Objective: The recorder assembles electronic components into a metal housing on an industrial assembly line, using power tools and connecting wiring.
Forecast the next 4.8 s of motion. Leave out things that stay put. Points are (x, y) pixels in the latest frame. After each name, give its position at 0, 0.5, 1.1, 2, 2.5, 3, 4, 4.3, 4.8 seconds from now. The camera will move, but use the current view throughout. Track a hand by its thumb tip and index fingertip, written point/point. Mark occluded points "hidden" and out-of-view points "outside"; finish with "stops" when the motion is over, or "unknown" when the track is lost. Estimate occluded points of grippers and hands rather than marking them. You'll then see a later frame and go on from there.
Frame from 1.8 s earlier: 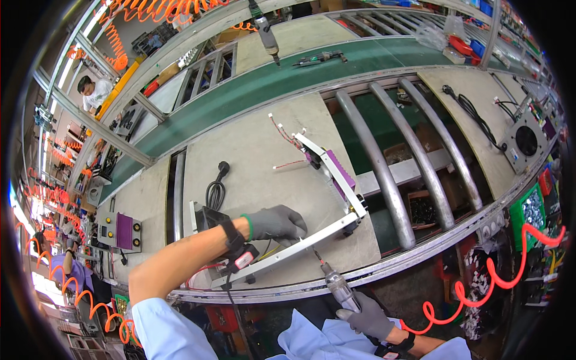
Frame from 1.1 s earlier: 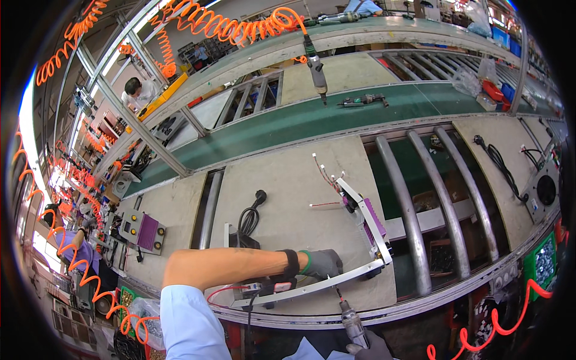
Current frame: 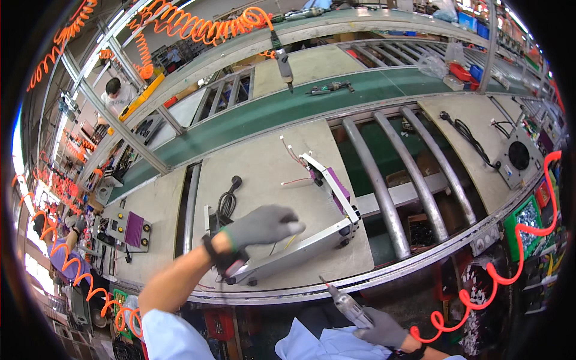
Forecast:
metal housing with fan and purple panel: (292, 249) (291, 234) (274, 253) (274, 251) (255, 270) (273, 264) stops
pneumatic screwdriver with red hose: (349, 308) (460, 298) (490, 245) hidden hidden hidden hidden (476, 268) (476, 268)
large circuit board with four blue capacitors: hidden hidden hidden hidden hidden hidden outside outside (274, 356)
small circuit board with blue capacitors: hidden hidden hidden hidden hidden hidden hidden outside (265, 340)
left hand: (299, 229)/(291, 222) (250, 254)/(244, 250) (272, 279)/(265, 273) outside outside outside outside outside (272, 339)/(256, 333)
right hand: (354, 333)/(358, 313) (447, 296)/(459, 297) (488, 255)/(496, 248) (311, 260)/(313, 259) (288, 271)/(289, 262) (301, 245)/(304, 236) (265, 320)/(261, 312) outside (304, 357)/(300, 339)

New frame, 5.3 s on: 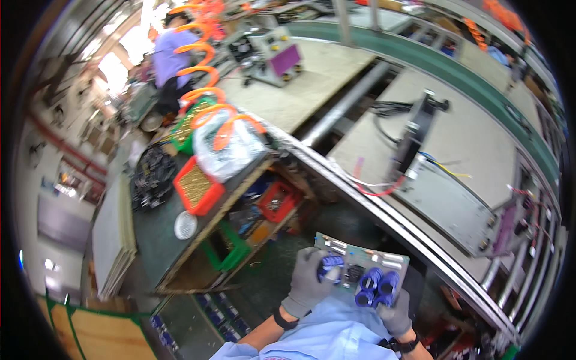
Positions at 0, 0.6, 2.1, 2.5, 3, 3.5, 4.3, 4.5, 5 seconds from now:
metal housing with fan and purple panel: (450, 202) (450, 202) (452, 200) (455, 197) (458, 200) (463, 205) stops
large circuit board with four blue capacitors: (367, 273) (374, 256) (452, 193) (449, 189) (452, 194) (454, 197) (459, 203) stops
small circuit board with blue capacitors: (331, 267) (162, 246) hidden hidden hidden hidden hidden hidden (159, 240)
left hand: (335, 268)/(327, 252) (166, 242)/(157, 241) (413, 217)/(415, 207) (416, 218)/(417, 211) (418, 222)/(420, 214) (421, 222)/(422, 214) (407, 237)/(415, 223) (408, 241)/(415, 228) (418, 236)/(427, 222)
right hand: (373, 305)/(375, 286) (388, 287)/(385, 257) (439, 200)/(455, 174) (438, 193)/(452, 168) (438, 202)/(458, 177) (440, 201)/(461, 180) (515, 84)/(527, 92) (507, 74)/(516, 84) (524, 69)/(522, 69)

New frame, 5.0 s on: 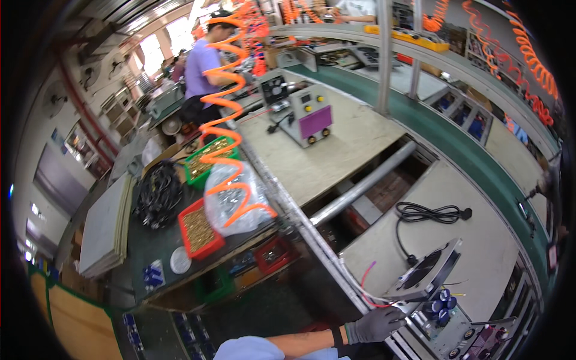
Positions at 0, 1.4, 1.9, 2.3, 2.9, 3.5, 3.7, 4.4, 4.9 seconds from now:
pneumatic screwdriver with orange hose: (544, 184) outside outside outside outside (449, 358) outside (480, 345) (449, 358)
small round dish of screws: (180, 260) (373, 346) (400, 354) stops
left hand: (393, 329)/(405, 320) (368, 359)/(381, 333) outside/(410, 346) outside/(413, 344) outside/(411, 349) outside/(411, 348) outside/(411, 347) outside/(412, 341) outside/(410, 345)
right hand: (547, 177)/(545, 176) (447, 347)/(459, 343) (436, 359)/(449, 354) (437, 356)/(450, 352) (430, 355)/(445, 350) (430, 347)/(441, 342) (446, 350)/(464, 341) (461, 335)/(467, 332) (433, 344)/(442, 340)

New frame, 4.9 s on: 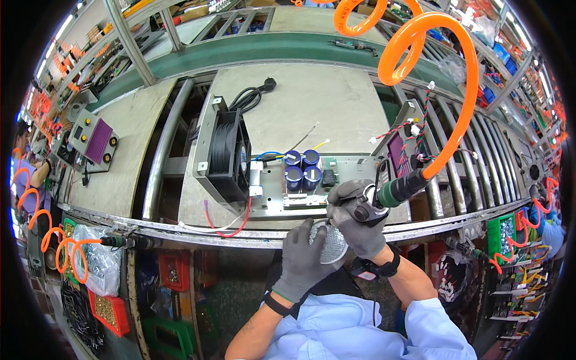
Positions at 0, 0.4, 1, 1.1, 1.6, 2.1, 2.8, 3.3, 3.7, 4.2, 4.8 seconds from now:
pneumatic screwdriver with orange hose: (367, 205) (360, 179) (287, 158) (293, 159) (375, 206) (363, 204) (365, 108) (367, 107) (364, 200) (363, 204) (317, 91)
right hand: (334, 210)/(337, 197) (316, 194)/(325, 167) (271, 173)/(270, 165) (274, 177)/(275, 164) (335, 211)/(339, 195) (330, 212)/(333, 197) (340, 121)/(343, 113) (341, 119)/(343, 110) (327, 207)/(331, 188) (332, 210)/(336, 195) (300, 125)/(305, 108)

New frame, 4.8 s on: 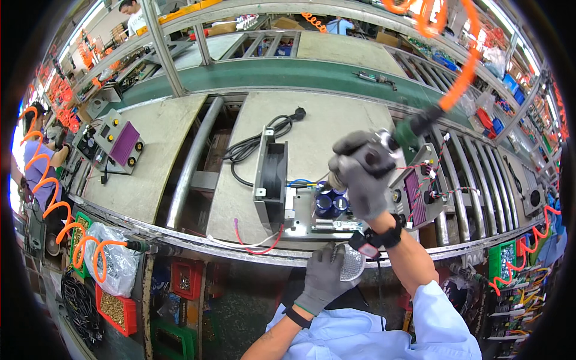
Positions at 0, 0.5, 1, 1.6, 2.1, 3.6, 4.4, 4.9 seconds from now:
pneumatic screwdriver with orange hose: (378, 153) (327, 140) (330, 145) (322, 88) (364, 46) (360, 38) stops
small round dish of screws: (349, 263) (350, 262) (351, 261) (350, 261) (347, 265) (141, 352) (130, 348) (130, 348)
left hand: (357, 275)/(343, 247) (360, 275)/(345, 247) (360, 274)/(344, 248) (359, 274)/(347, 246) (354, 280)/(344, 246) (148, 349)/(132, 354) (291, 261)/(294, 252) (312, 207)/(319, 219)
right hand: (341, 163)/(346, 148) (307, 151)/(311, 143) (311, 154)/(314, 149) (306, 89)/(312, 85) (355, 41)/(358, 41) (331, 162)/(332, 162) (325, 206)/(326, 217) (328, 208)/(322, 224)

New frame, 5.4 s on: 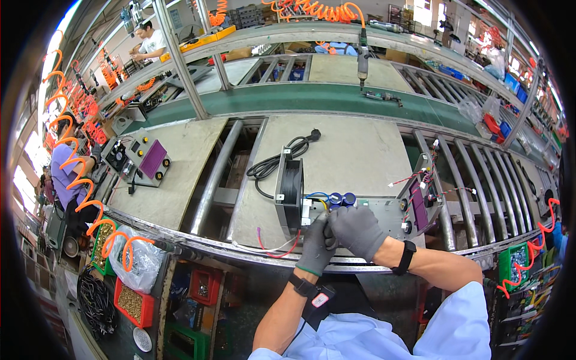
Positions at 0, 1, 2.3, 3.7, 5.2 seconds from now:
yellow wire: (324, 205) (325, 209) (329, 189) stops
left hand: (325, 214)/(330, 219) (325, 216)/(332, 220) (336, 236)/(337, 244) stops
right hand: (336, 227)/(339, 221) (339, 229)/(343, 225) (345, 237)/(350, 239) (333, 260)/(340, 265) (334, 252)/(336, 261)

